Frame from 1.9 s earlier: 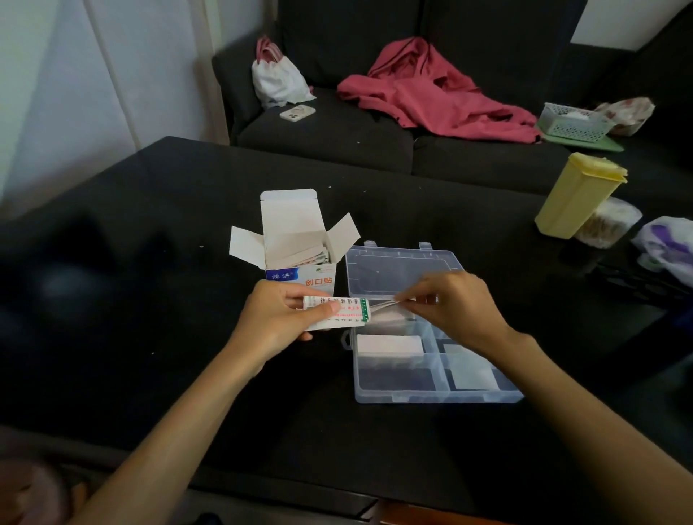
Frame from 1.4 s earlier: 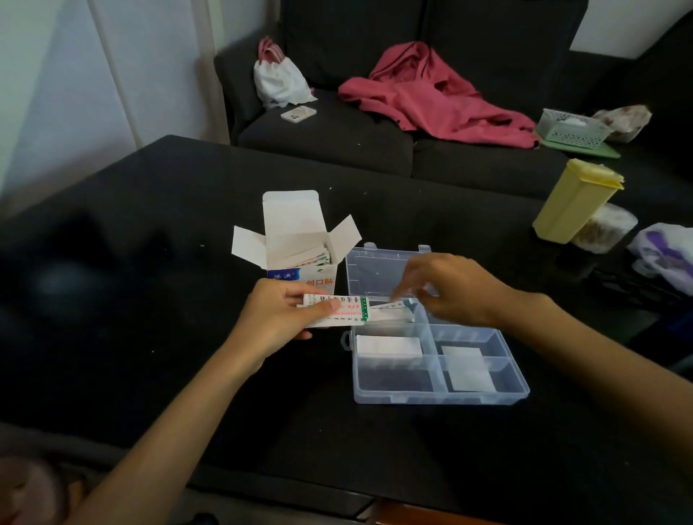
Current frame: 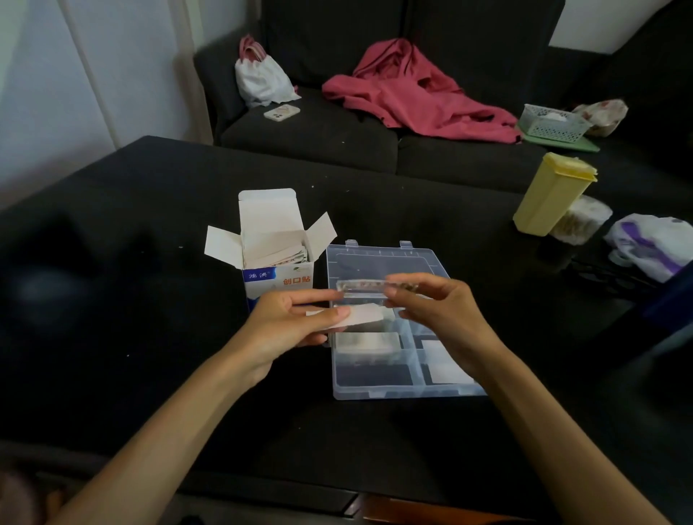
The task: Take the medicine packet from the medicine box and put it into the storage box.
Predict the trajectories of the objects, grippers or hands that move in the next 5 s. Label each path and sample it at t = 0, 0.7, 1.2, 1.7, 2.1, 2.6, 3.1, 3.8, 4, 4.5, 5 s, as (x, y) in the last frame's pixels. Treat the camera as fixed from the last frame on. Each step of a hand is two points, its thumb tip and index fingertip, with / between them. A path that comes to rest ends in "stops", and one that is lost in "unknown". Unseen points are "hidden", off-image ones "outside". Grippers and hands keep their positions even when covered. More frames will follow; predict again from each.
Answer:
bunch of printed bandage packets: (361, 306) (370, 316) (373, 324) (378, 318) (366, 319) (412, 284) (366, 313) (363, 313) (363, 313) (363, 315) (355, 316)
left hand: (352, 306)/(347, 288) (357, 318)/(351, 310) (353, 335)/(349, 328) (311, 299)/(311, 289) (311, 300)/(316, 285) (367, 328)/(376, 318) (346, 306)/(360, 299) (363, 349)/(374, 335) (366, 341)/(369, 324) (348, 318)/(357, 295) (344, 318)/(358, 290)
right hand: (387, 288)/(383, 280) (394, 301)/(387, 296) (387, 316)/(381, 311) (397, 320)/(391, 305) (379, 317)/(373, 315) (421, 286)/(417, 282) (397, 318)/(390, 308) (391, 323)/(374, 319) (376, 295)/(375, 290) (366, 295)/(365, 289) (372, 315)/(363, 304)

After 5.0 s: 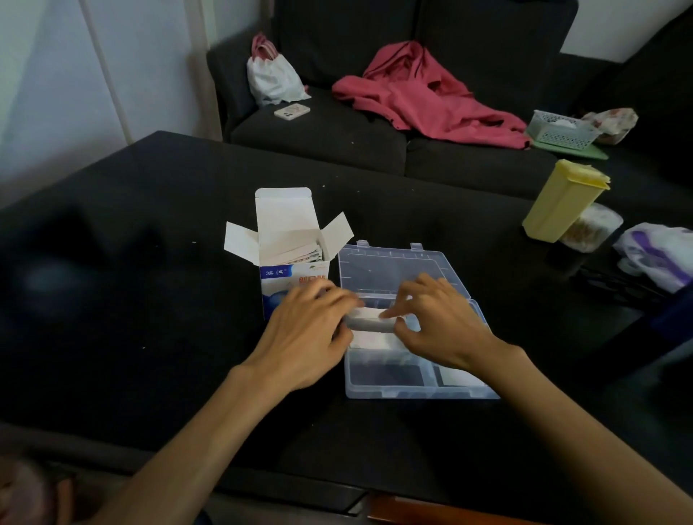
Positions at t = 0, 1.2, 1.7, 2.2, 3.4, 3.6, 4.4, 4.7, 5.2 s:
bunch of printed bandage packets: hidden hidden hidden hidden (292, 243) (299, 216) (380, 320) (387, 319) (379, 318)
left hand: (358, 317)/(372, 290) (356, 340)/(379, 327) (297, 259)/(299, 238) (263, 255)/(244, 229) (257, 255)/(244, 228) (255, 240)/(239, 213) (369, 319)/(376, 301) (377, 319)/(380, 294) (368, 309)/(373, 294)
right hand: (385, 315)/(375, 304) (396, 330)/(408, 329) (376, 247)/(372, 236) (305, 236)/(308, 235) (305, 232)/(305, 223) (314, 216)/(318, 228) (394, 319)/(390, 325) (409, 303)/(398, 315) (427, 285)/(416, 293)

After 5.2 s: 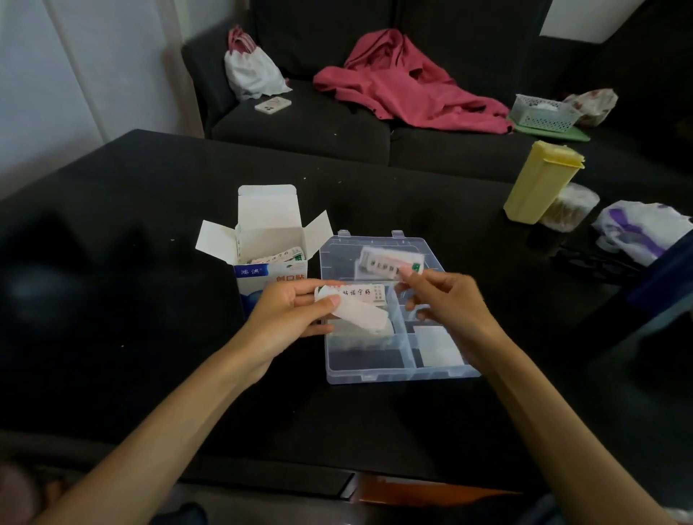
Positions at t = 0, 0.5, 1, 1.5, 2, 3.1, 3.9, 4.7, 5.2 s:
bunch of printed bandage packets: (355, 304) (368, 295) (359, 308) (356, 288) (396, 223) (423, 271) (394, 239) (420, 256) (426, 269)
left hand: (344, 296)/(348, 280) (337, 290)/(345, 274) (349, 296)/(350, 292) (347, 277)/(355, 262) (383, 226)/(385, 208) (415, 270)/(422, 252) (383, 241)/(386, 216) (406, 259)/(406, 241) (412, 268)/(420, 256)
right hand: (401, 269)/(391, 277) (386, 290)/(383, 305) (371, 304)/(372, 322) (425, 263)/(420, 272) (438, 282)/(438, 295) (438, 258)/(433, 266) (418, 280)/(434, 266) (434, 269)/(432, 265) (448, 266)/(442, 267)

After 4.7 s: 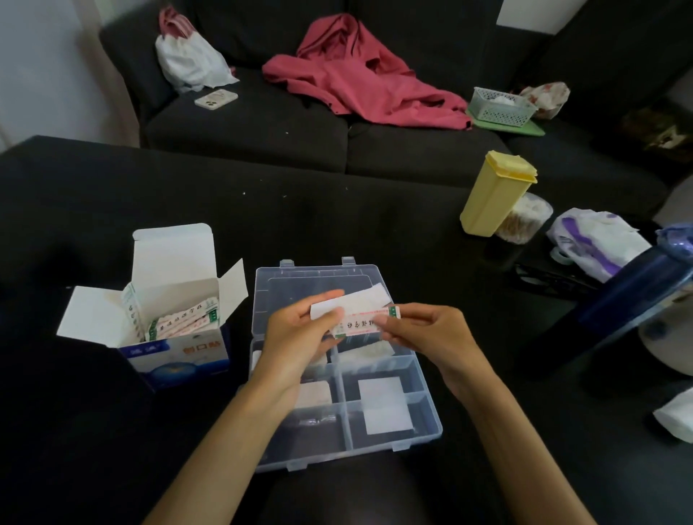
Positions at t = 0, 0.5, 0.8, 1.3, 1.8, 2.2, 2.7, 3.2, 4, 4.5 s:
bunch of printed bandage packets: (356, 311) (362, 327) (351, 324) (381, 331) (366, 356) (373, 353) (370, 347) (372, 347) (363, 352) (363, 352)
left hand: (343, 309)/(343, 287) (349, 321)/(359, 304) (343, 313)/(348, 298) (345, 307)/(345, 291) (350, 333)/(359, 330) (365, 341)/(357, 340) (366, 343)/(355, 335) (365, 342)/(356, 332) (116, 311)/(108, 271) (117, 326)/(99, 288)
right hand: (375, 320)/(374, 312) (391, 315)/(382, 320) (386, 310)/(368, 319) (394, 322)/(384, 315) (362, 338)/(364, 337) (384, 337)/(381, 330) (369, 336)/(370, 326) (382, 327)/(390, 321) (241, 276)/(232, 256) (201, 330)/(190, 301)

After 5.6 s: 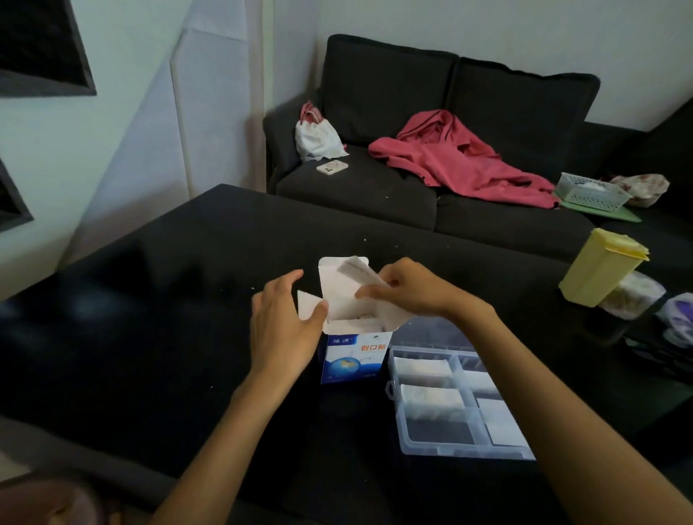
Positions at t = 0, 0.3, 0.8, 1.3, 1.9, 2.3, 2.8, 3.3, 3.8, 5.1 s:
bunch of white bandage packets: (363, 277) (390, 311) (439, 347) (474, 328) (453, 343) (471, 350) (500, 356) (502, 358) (488, 381) hidden
left hand: (323, 296)/(297, 262) (395, 298)/(397, 309) (439, 350)/(435, 332) (430, 345)/(435, 340) (438, 343)/(434, 331) (448, 343)/(457, 342) (461, 341)/(469, 328) (466, 353)/(480, 337) (478, 363)/(482, 354) (328, 308)/(313, 302)
right hand: (358, 290)/(367, 298) (383, 332)/(373, 355) (445, 342)/(441, 356) (487, 317)/(479, 331) (489, 315)/(478, 320) (468, 343)/(482, 338) (500, 348)/(493, 340) (506, 350)/(496, 342) (478, 361)/(477, 366) (357, 314)/(354, 308)

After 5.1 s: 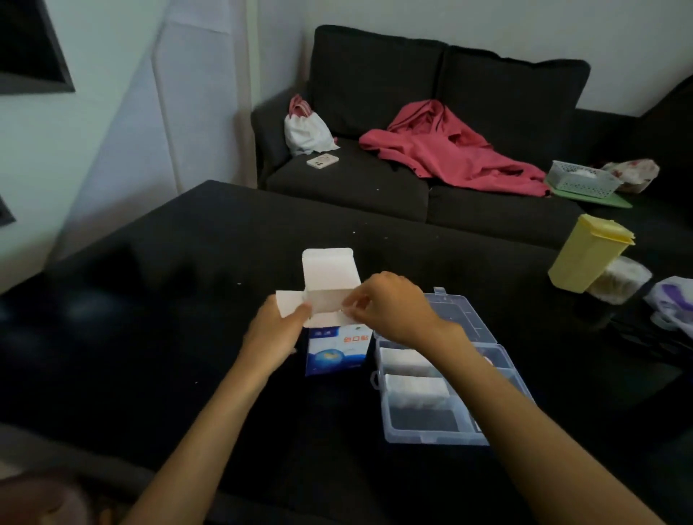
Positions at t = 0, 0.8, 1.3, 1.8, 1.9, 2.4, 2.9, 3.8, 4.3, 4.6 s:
bunch of white bandage packets: hidden (343, 307) (418, 310) (440, 319) (446, 320) (439, 307) (433, 319) (456, 317) (466, 307) (466, 310)
left hand: (310, 300)/(296, 295) (305, 303)/(300, 291) (338, 277)/(319, 249) (444, 314)/(437, 309) (450, 316)/(443, 314) (443, 305)/(440, 299) (438, 315)/(435, 314) (455, 310)/(451, 313) (448, 302)/(455, 313) (449, 304)/(453, 304)
right hand: (340, 306)/(338, 300) (350, 297)/(345, 289) (425, 319)/(416, 312) (454, 324)/(451, 322) (460, 326)/(457, 324) (482, 311)/(477, 306) (463, 349)/(466, 348) (470, 308)/(462, 308) (475, 309)/(476, 293) (475, 312)/(475, 298)

